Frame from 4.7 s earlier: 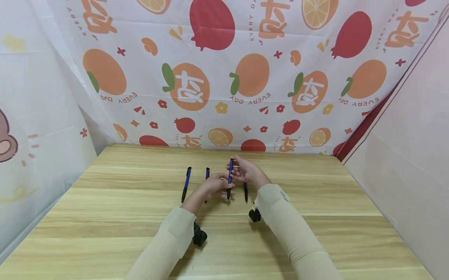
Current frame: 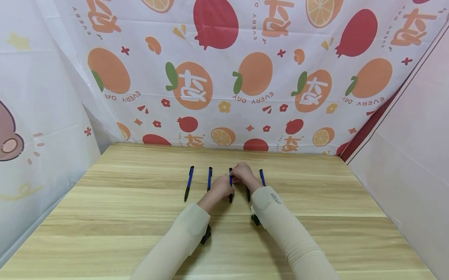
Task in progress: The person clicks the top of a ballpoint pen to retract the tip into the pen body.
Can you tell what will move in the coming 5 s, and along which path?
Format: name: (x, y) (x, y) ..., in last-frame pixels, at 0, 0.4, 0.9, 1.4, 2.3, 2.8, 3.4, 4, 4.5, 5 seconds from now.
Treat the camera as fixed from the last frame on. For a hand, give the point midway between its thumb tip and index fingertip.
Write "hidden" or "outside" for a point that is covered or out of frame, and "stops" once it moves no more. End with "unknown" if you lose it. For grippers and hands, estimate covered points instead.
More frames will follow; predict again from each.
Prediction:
left hand: (219, 190) (220, 189) (222, 187) (232, 182) (239, 185) stops
right hand: (219, 175) (219, 174) (226, 171) (238, 171) (238, 174) (238, 172) (237, 168) stops

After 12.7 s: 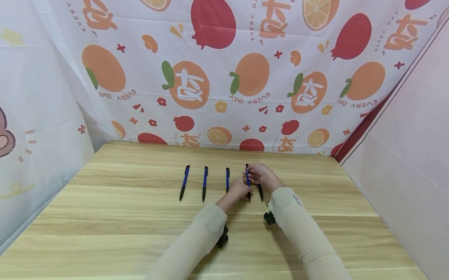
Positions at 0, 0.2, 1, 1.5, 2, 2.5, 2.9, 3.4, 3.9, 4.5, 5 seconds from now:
blue ballpoint pen with black grip: (260, 186) (260, 186) (260, 186) (260, 186) (260, 186) (260, 186) (260, 186) (262, 185) (263, 184) (265, 181) (265, 178)
left hand: (240, 189) (241, 191) (237, 189) (239, 189) (239, 191) (245, 184) (250, 185) (251, 185) (251, 185) (253, 185) (257, 186)
right hand: (235, 169) (234, 171) (236, 174) (236, 174) (238, 172) (246, 168) (251, 172) (252, 174) (251, 175) (251, 170) (252, 165)

